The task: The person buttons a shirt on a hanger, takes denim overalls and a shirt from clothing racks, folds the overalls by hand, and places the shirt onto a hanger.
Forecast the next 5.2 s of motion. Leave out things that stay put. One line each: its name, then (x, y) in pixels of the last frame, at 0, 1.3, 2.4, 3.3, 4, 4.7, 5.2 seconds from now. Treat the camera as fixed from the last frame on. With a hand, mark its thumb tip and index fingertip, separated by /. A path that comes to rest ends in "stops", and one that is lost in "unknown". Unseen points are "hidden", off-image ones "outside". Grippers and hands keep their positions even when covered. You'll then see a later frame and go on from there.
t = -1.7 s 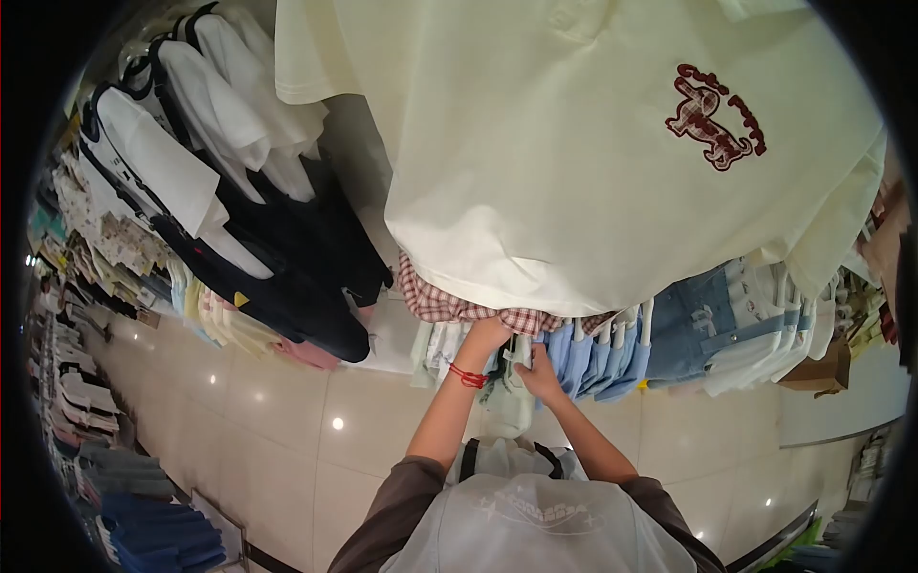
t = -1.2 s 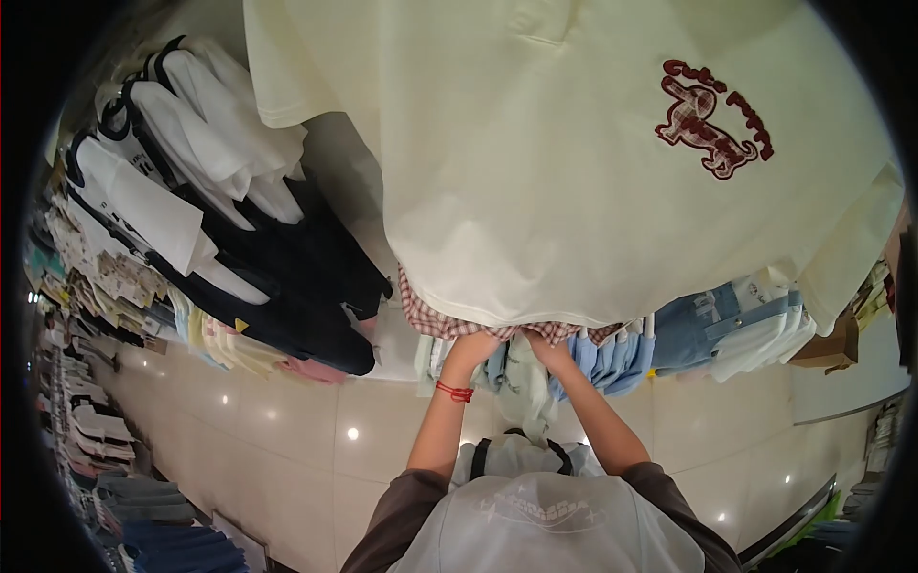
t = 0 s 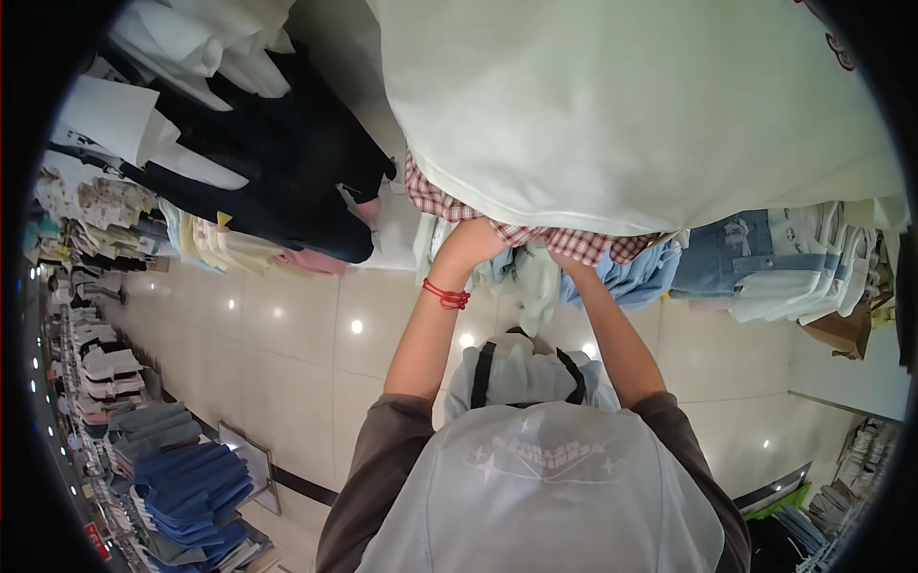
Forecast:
light blue denim overalls: (717, 258) (717, 258) (754, 288) (721, 291) (721, 309) (712, 327) (705, 327)
white printed T-shirt: (782, 279) (782, 279) (806, 284) (777, 246) (779, 251) (774, 258) (769, 256)
white plastic hanger: hidden (828, 208) (836, 220) (806, 197) (810, 198) (812, 197) (809, 189)
pale green shirt on a hanger: (535, 286) (613, 302) stops
left hand: (527, 218)/(526, 205) (613, 225)/(615, 215) (730, 265)/(712, 233) (722, 301)/(714, 292) (698, 333)/(693, 321) (695, 359)/(688, 346) (674, 359)/(667, 344)
right hand: (541, 230)/(548, 215) (629, 332)/(631, 320) (780, 331)/(770, 319) (764, 323)/(755, 313) (760, 342)/(768, 338) (735, 375)/(733, 366) (725, 387)/(722, 382)

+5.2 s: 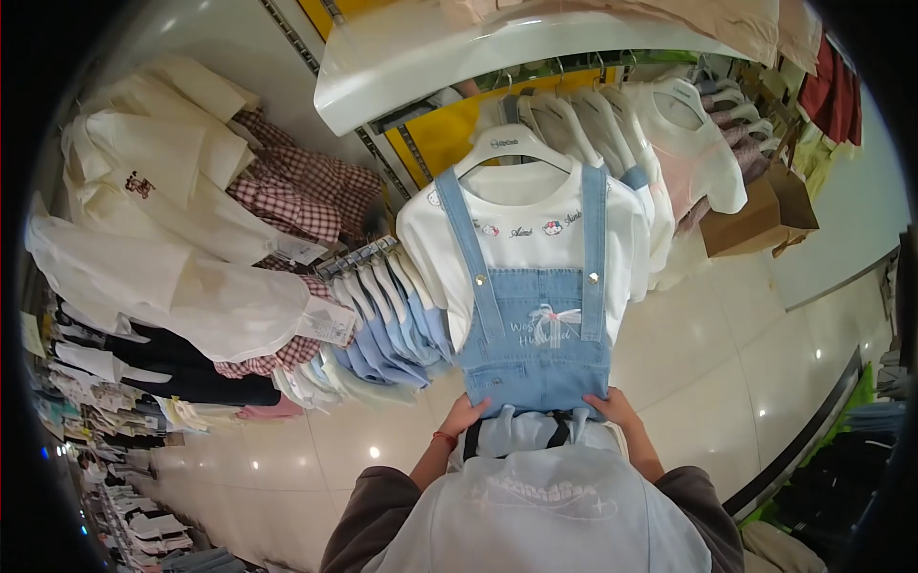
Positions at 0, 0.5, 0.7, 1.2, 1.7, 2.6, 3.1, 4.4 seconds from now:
light blue denim overalls: (538, 347) (530, 339) (521, 332) (494, 297) (506, 262) (479, 249) (504, 288) (619, 477)
white printed T-shirt: (519, 246) (518, 237) (514, 230) (498, 215) (535, 237) stops
left hand: (490, 399)/(487, 386) (480, 381)/(473, 378) (471, 377)/(466, 374) (464, 360)/(459, 353) (493, 268)/(476, 235) (417, 139)/(428, 136) (482, 220)/(487, 224) (579, 409)/(584, 410)
right hand: (586, 398)/(591, 391) (582, 396)/(591, 394) (586, 384)/(597, 377) (547, 233)/(550, 223) (611, 267)/(594, 269) (556, 279)/(549, 280) (569, 326)/(560, 326) (670, 503)/(668, 497)

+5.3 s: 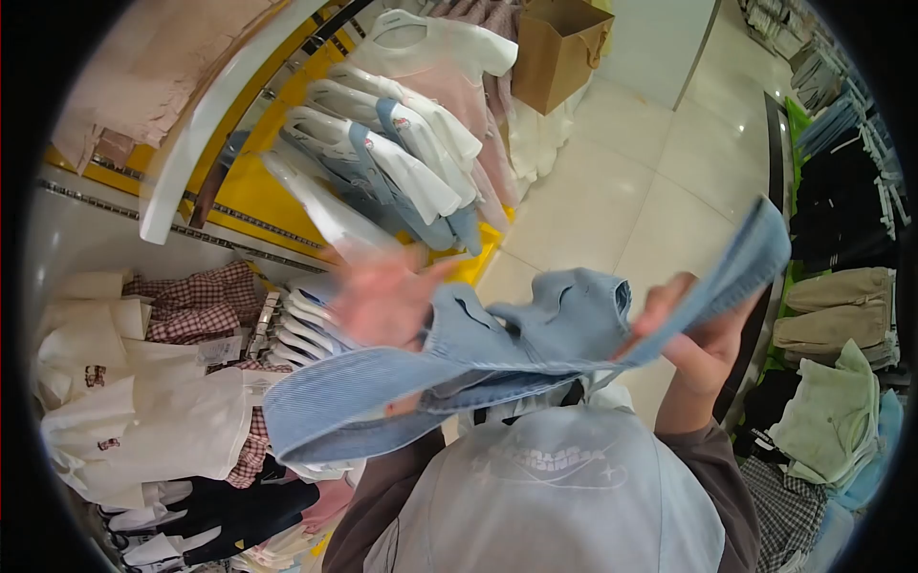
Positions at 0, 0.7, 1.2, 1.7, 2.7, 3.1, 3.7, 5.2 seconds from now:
light blue denim overalls: (524, 344) (549, 352) (581, 326) (586, 346) (602, 293) (598, 299) (620, 290) (554, 336)
left hand: (376, 337)/(381, 297) (526, 333)/(531, 323) (509, 345)/(537, 328) (549, 364)/(557, 327) (618, 309)/(609, 311) (564, 246)/(568, 240) (572, 315)/(584, 306) (517, 351)/(542, 335)
right hand: (660, 341)/(732, 222) (586, 352)/(580, 347) (634, 339)/(616, 303) (652, 385)/(625, 325) (578, 322)/(565, 286) (605, 285)/(593, 268) (642, 240)/(633, 246) (592, 294)/(599, 306)

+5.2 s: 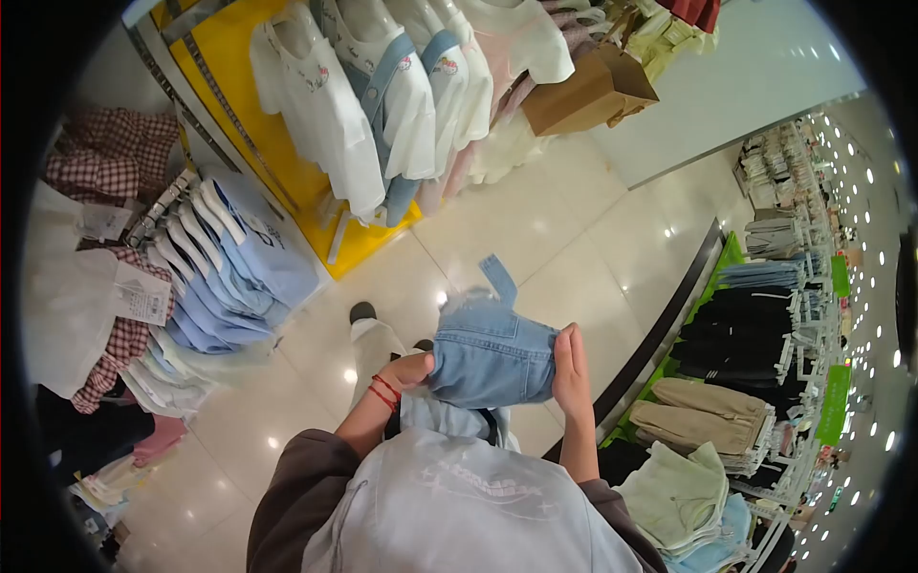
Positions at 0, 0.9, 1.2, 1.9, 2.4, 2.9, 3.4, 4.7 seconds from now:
light blue denim overalls: (491, 355) (500, 342) (499, 330) (556, 325) (532, 348) (541, 352) (554, 367) (607, 163)
left hand: (442, 355)/(463, 345) (494, 362)/(492, 341) (471, 345)/(461, 328) (496, 332)/(523, 344) (532, 335)/(516, 332) (554, 372)/(571, 312) (538, 370)/(547, 324) (616, 132)/(604, 125)
right hand: (558, 334)/(557, 347) (526, 369)/(523, 351) (536, 360)/(548, 338) (633, 289)/(624, 280) (563, 336)/(590, 317) (540, 344)/(549, 324) (575, 347)/(569, 312) (626, 205)/(626, 209)

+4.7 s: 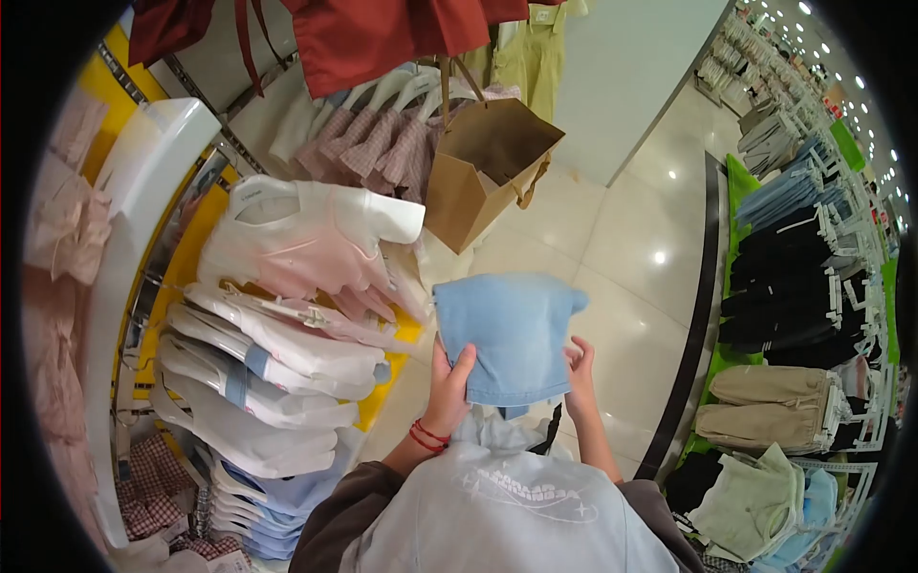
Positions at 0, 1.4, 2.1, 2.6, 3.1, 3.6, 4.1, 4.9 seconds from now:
light blue denim overalls: (505, 337) (506, 161) (474, 185) (470, 174) (459, 153) hidden hidden hidden
white printed T-shirt: (258, 437) (258, 437) (258, 437) (258, 437) (258, 437) (263, 428) (232, 439) (303, 468)
white plastic hanger: (168, 412) (168, 412) (168, 412) (168, 412) (168, 412) (208, 416) (171, 409) (249, 462)
left hand: (473, 346)/(465, 324) (504, 194)/(505, 193) (508, 195)/(507, 196) (442, 187)/(437, 177) (236, 431)/(211, 457) (238, 423)/(226, 437) (259, 423)/(235, 427) (279, 517)/(279, 524)
right hand: (557, 354)/(567, 341) (499, 141)/(479, 145) (481, 213)/(468, 216) (481, 173)/(463, 168) (531, 156)/(496, 152) (412, 374)/(355, 367) (182, 433)/(158, 394) (257, 473)/(249, 455)

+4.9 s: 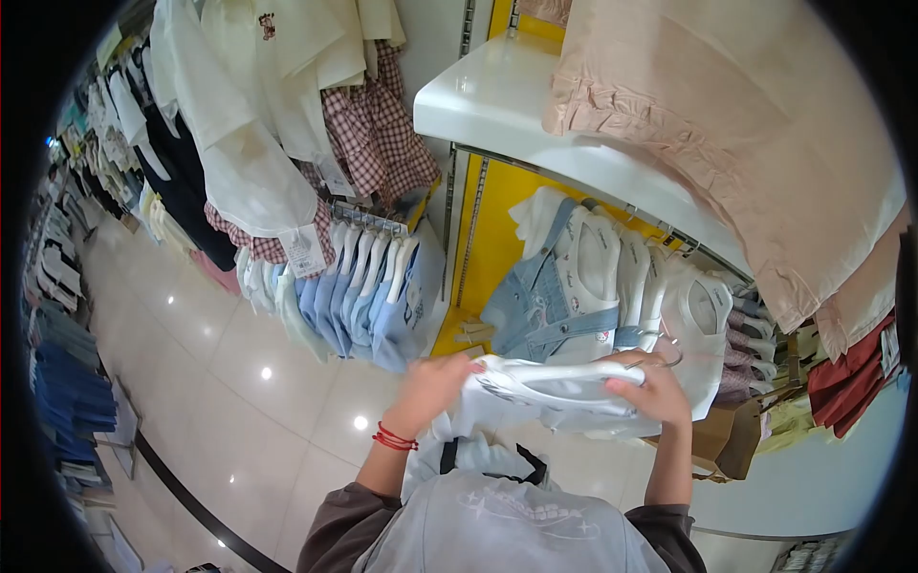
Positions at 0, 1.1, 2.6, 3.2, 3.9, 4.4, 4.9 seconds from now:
white printed T-shirt: (545, 398) (390, 408) (436, 405) (543, 436) (634, 528) outside (675, 527)
white plastic hanger: (602, 372) (569, 289) (561, 275) stops
left hand: (473, 371)/(459, 370) (384, 388)/(378, 393) (423, 396)/(420, 406) (489, 447)/(486, 448) (594, 532)/(597, 530) (693, 571)/(698, 564) (676, 521)/(675, 507)
right hand: (605, 387)/(603, 369) (566, 311)/(571, 283) (457, 431)/(460, 412) (590, 423)/(597, 417) (682, 543)/(677, 548) outside (692, 515)/(700, 512)

